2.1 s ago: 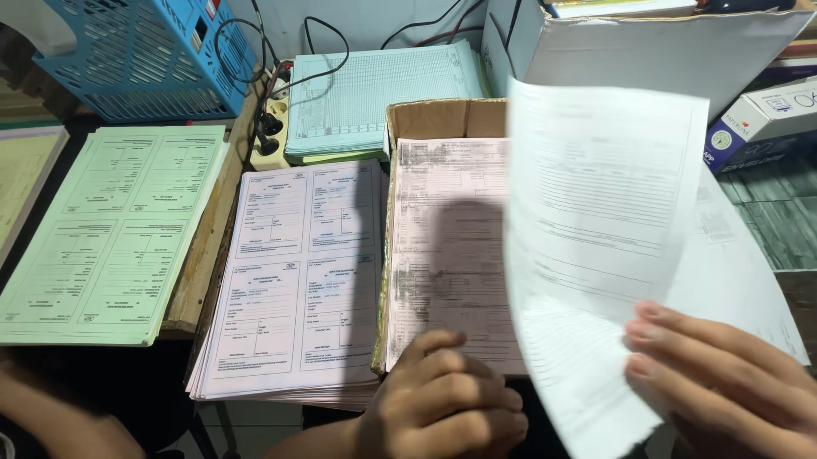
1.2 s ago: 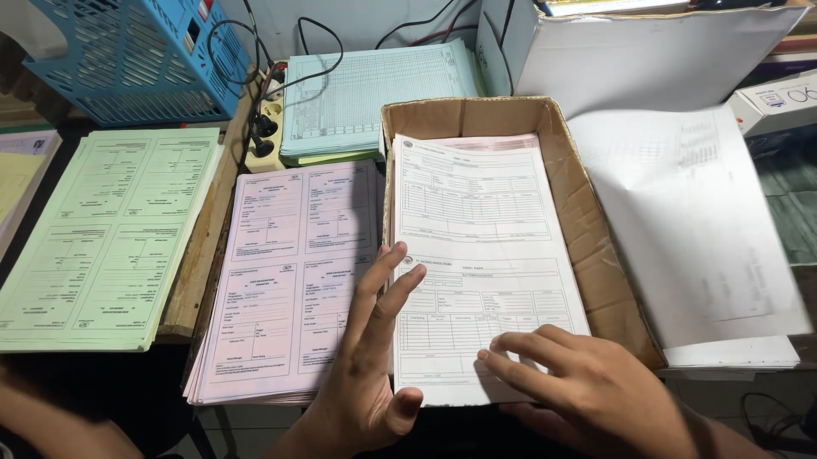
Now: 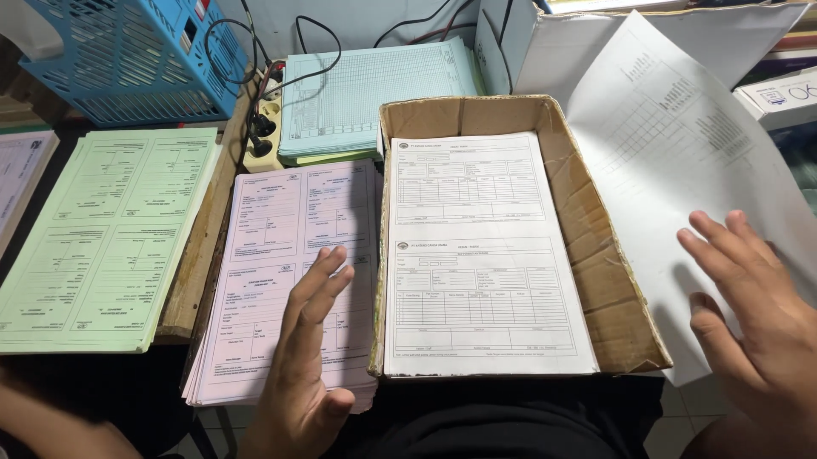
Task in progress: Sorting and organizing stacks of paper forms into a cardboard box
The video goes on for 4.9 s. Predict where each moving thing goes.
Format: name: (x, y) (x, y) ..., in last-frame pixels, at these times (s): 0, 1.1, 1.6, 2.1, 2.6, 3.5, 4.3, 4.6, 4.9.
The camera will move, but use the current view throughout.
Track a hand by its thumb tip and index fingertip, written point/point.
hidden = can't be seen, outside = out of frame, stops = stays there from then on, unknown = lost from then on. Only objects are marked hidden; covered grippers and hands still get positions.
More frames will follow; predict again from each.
white sheet with faint small grid: (689, 191) (674, 236) (677, 237) (677, 223) (689, 223) hidden (518, 250) (494, 256) (484, 269)
pink four-panel form: (296, 268) (296, 268) (298, 264) (297, 264) (301, 244) (494, 239) (413, 256) (407, 307) (407, 307)
left hand: (342, 401)/(353, 274) (325, 387)/(334, 362) (319, 387)/(331, 353) (306, 362)/(310, 336) (280, 321)/(272, 311) (524, 369)/(539, 372) (513, 391)/(508, 353) (472, 438)/(448, 426) (401, 445)/(343, 434)
right hand: (701, 304)/(688, 236) (656, 303)/(652, 257) (658, 378)/(648, 313) (715, 348)/(674, 311) (726, 348)/(676, 302) unknown

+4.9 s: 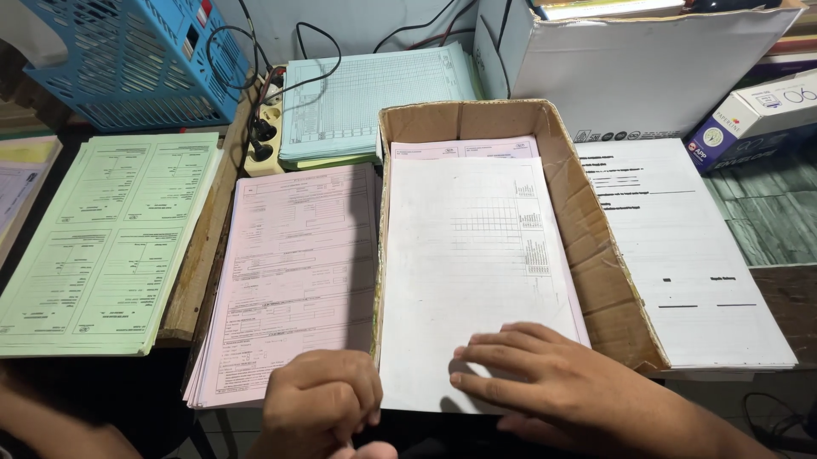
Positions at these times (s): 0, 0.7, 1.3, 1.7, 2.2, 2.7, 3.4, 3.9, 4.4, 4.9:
white sheet with faint small grid: (479, 274) (477, 248) (477, 248) (477, 248) (477, 248) (477, 248) (477, 248) (477, 248) hidden hidden
pink form with text rows: (295, 275) (295, 275) (295, 275) (295, 275) (294, 274) (299, 262) (355, 250) (475, 224) (469, 255) (456, 273)
white form with bold black text: (679, 242) (679, 242) (679, 242) (679, 242) (677, 247) (662, 230) (699, 244) (699, 233) (550, 202) (511, 221)
left hand: (394, 449)/(338, 438) (345, 348)/(343, 336) (342, 401)/(331, 352) (324, 392)/(326, 369) (323, 395)/(330, 360) (306, 374)/(326, 359) (388, 372)/(390, 332) (502, 349)/(515, 333) (516, 380)/(511, 356) (514, 372)/(518, 351)
right hand: (490, 420)/(453, 378) (661, 345)/(658, 310) (672, 368)/(660, 324) (684, 372)/(663, 339) (686, 376)/(668, 340) (709, 344)/(696, 330) (765, 271)/(754, 247) (803, 282)/(780, 253) (687, 324)/(639, 273) (591, 329)/(548, 284)

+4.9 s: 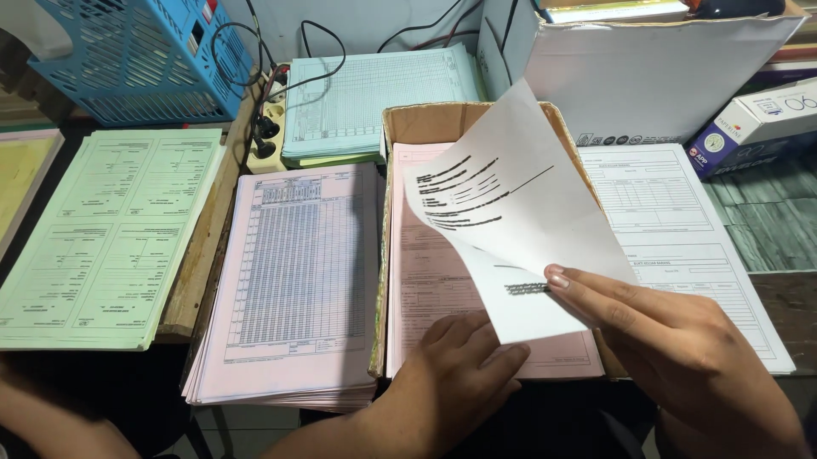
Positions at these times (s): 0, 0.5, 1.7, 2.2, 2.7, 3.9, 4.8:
pink form with text rows: (460, 274) (468, 145) hidden hidden hidden hidden hidden
white form with bold black text: (517, 223) (484, 268) (482, 247) stops
pink form with blue table: (297, 270) (297, 270) (297, 270) (297, 270) (297, 270) (301, 267) (321, 243)
left hand: (516, 373)/(520, 353) outside (372, 360)/(368, 309) (424, 387)/(361, 267) (327, 405)/(334, 331) (309, 384)/(319, 346) (349, 326)/(349, 304)
right hand: (595, 332)/(553, 286) (500, 422)/(464, 356) (673, 322)/(650, 301) (641, 374)/(611, 335) (674, 375)/(663, 338) (697, 372)/(675, 358) (695, 356)/(658, 335)

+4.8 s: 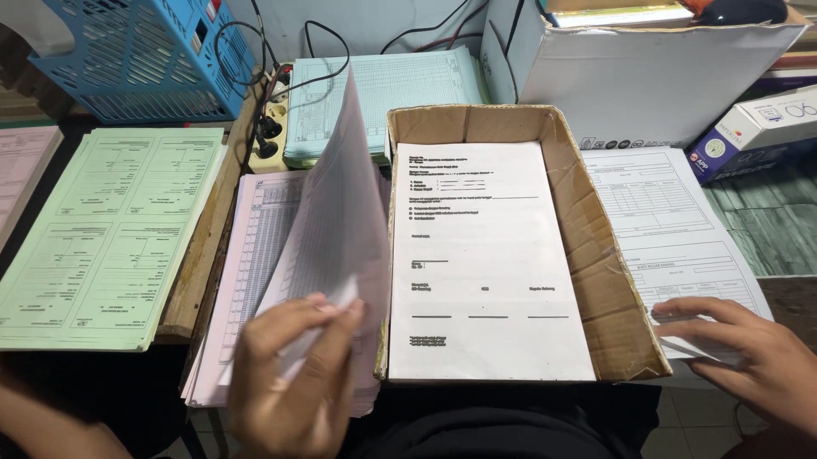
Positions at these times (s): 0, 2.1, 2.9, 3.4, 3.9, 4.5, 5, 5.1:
pink form with blue table: (325, 242) (397, 288) hidden hidden hidden hidden hidden hidden
white two-part form with logos: (670, 242) (492, 261) (482, 244) stops
pink form with blue table: (251, 261) (251, 261) (251, 261) (251, 261) (251, 261) (307, 262) stops
right hand: (693, 358)/(657, 337) (499, 406)/(468, 373) (522, 408)/(500, 372) (663, 345)/(666, 267) (665, 382)/(651, 338) (678, 381)/(659, 358) (694, 377)/(661, 352) (682, 382)/(660, 350)

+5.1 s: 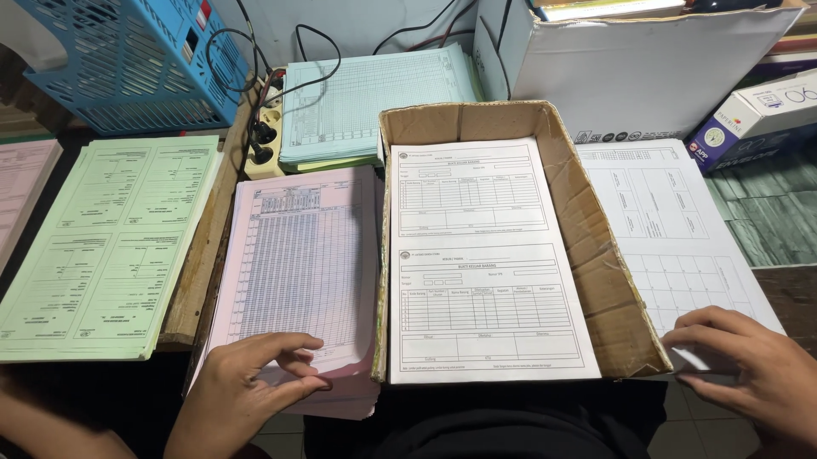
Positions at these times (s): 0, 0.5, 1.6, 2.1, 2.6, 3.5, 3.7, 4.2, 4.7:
pink form with blue table: (296, 272) (296, 270) (425, 258) (489, 252) (487, 252) (494, 363) stops
white form with large grid boxes: (670, 245) (673, 235) (662, 220) (719, 192) (643, 178) (481, 254) (483, 273) (476, 236) (482, 234)
left hand: (323, 388)/(318, 351) (328, 392)/(337, 365) (503, 362)/(510, 373) (497, 369)/(504, 371) (488, 371)/(500, 369) outside/(457, 451) (423, 446)/(432, 434) (400, 384)/(398, 351) (362, 335)/(357, 272)
right hand: (687, 378)/(663, 346) (726, 342)/(707, 317) (732, 319)/(683, 281) outside (732, 322)/(705, 297) (506, 381)/(484, 330) (510, 410)/(481, 354) (509, 385)/(479, 318) (699, 305)/(673, 270)

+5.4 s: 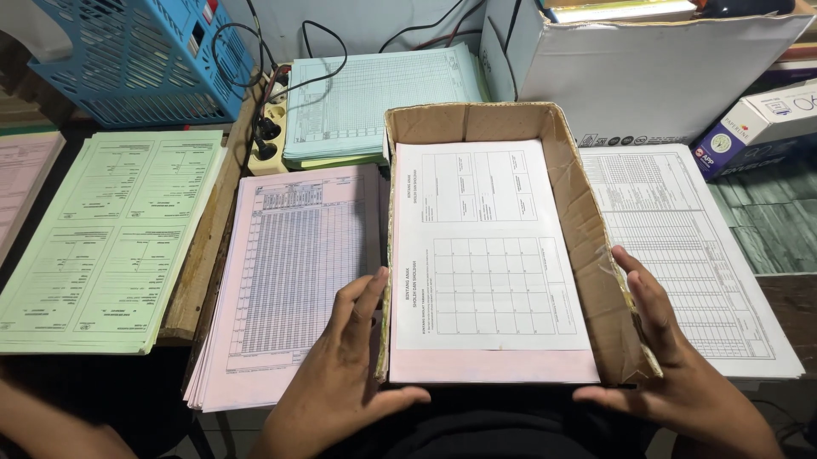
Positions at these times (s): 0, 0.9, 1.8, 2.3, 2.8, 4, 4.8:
pink form with blue table: (300, 273) (300, 273) (297, 274) (307, 248) (428, 246) (486, 259) (396, 298)
white form with dense table: (689, 251) (689, 251) (677, 245) (679, 232) (669, 225) (632, 216) (494, 265)
left hand: (429, 393)/(379, 269) (325, 400)/(329, 384) (325, 399)/(305, 396) (285, 326)/(288, 306) (503, 364)/(505, 360) (507, 402)/(511, 348) outside
right hand: (584, 398)/(629, 273) (673, 385)/(662, 347) (709, 367)/(687, 349) (747, 320)/(738, 303) (718, 337)/(688, 315) (777, 355)/(783, 311) (516, 391)/(481, 364)

